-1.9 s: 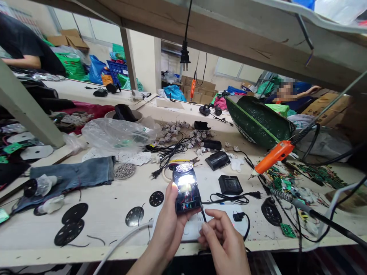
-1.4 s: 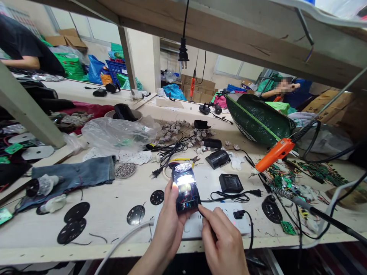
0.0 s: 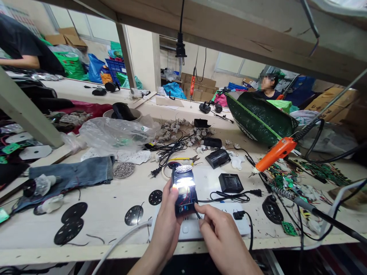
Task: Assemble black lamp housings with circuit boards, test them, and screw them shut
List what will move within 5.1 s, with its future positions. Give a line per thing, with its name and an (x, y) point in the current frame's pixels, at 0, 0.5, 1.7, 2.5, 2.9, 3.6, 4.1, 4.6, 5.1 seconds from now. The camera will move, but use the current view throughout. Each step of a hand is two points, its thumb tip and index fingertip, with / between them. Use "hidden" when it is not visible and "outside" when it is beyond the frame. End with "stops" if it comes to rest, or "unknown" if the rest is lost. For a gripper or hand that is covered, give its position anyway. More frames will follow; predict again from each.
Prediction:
black lamp housing with lit circuit board and cord: (185, 191) (188, 189) (188, 190) (192, 194) (196, 199) (198, 200) (199, 201) stops
black lamp housing cover half: (218, 158) (218, 158) (213, 156) (208, 179) (200, 190) (200, 190) (201, 192) (202, 193) (203, 195)
left hand: (177, 184)/(175, 176) (180, 182)/(183, 179) (180, 182)/(192, 186) (183, 183)/(196, 187) (181, 184)/(201, 186) (181, 184)/(203, 186) (182, 184)/(201, 187) (185, 182)/(206, 187) (187, 182)/(207, 186)
right hand: (202, 218)/(192, 209) (205, 226)/(193, 206) (212, 159)/(218, 151) (216, 197)/(213, 166) (209, 211)/(206, 176) (209, 209)/(207, 178) (210, 211)/(206, 179) (211, 210)/(207, 180) (211, 215)/(206, 181)

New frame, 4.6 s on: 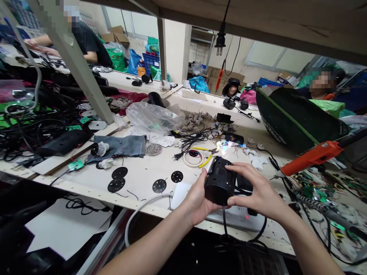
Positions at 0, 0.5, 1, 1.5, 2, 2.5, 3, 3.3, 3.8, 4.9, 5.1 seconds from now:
black lamp housing with lit circuit board and cord: (217, 186) (218, 188) (220, 188) (218, 187) (218, 190) (221, 177) (224, 193) (230, 203) (225, 177) (229, 173) (229, 175)
black lamp housing cover half: (221, 180) (221, 182) (223, 183) (220, 183) (221, 186) (224, 173) (226, 190) (231, 199) (226, 174) (229, 171) (229, 173)
orange electric screwdriver: (310, 158) (310, 158) (310, 158) (310, 158) (310, 158) (310, 158) (310, 158) (310, 158) (310, 158) (296, 159) (293, 156)
left hand: (205, 168)/(224, 176) (207, 167)/(225, 176) (215, 169)/(226, 175) (217, 179)/(220, 179) (219, 182)/(221, 178) (221, 175)/(221, 173) (226, 186)/(222, 188) (234, 201)/(228, 190) (229, 175)/(224, 170) (233, 176)/(233, 168) (237, 184)/(234, 170)
right hand: (227, 197)/(226, 169) (227, 200)/(225, 171) (225, 205)/(224, 172) (240, 159)/(235, 156) (224, 166)/(227, 166) (225, 187)/(231, 188) (240, 181)/(235, 193) (255, 179)/(244, 191) (311, 175)/(328, 175) (325, 163)/(282, 146) (319, 159)/(277, 143)

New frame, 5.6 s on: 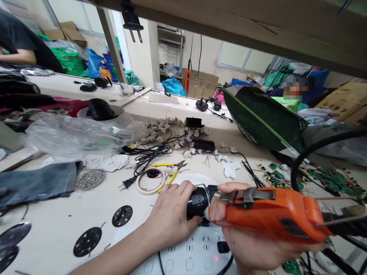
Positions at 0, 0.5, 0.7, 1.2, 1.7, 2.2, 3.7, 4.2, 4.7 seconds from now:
black lamp housing with lit circuit board and cord: (194, 203) (194, 200) (194, 201) (196, 201) (197, 201) (196, 204) (182, 205) (176, 207) (188, 206)
black lamp housing cover half: (194, 201) (194, 198) (194, 199) (196, 198) (197, 199) (196, 202) (182, 201) (176, 204) (189, 201)
orange electric screwdriver: (268, 214) (246, 201) (239, 198) (266, 172) (229, 165) (232, 166) (209, 241) (194, 217) (270, 174)
left hand: (199, 211)/(195, 198) (199, 208)/(192, 199) (196, 209)/(192, 199) (199, 214)/(193, 197) (200, 218)/(194, 196) (201, 222)/(198, 191) (178, 220)/(179, 195) (179, 215)/(179, 203) (181, 221)/(180, 197)

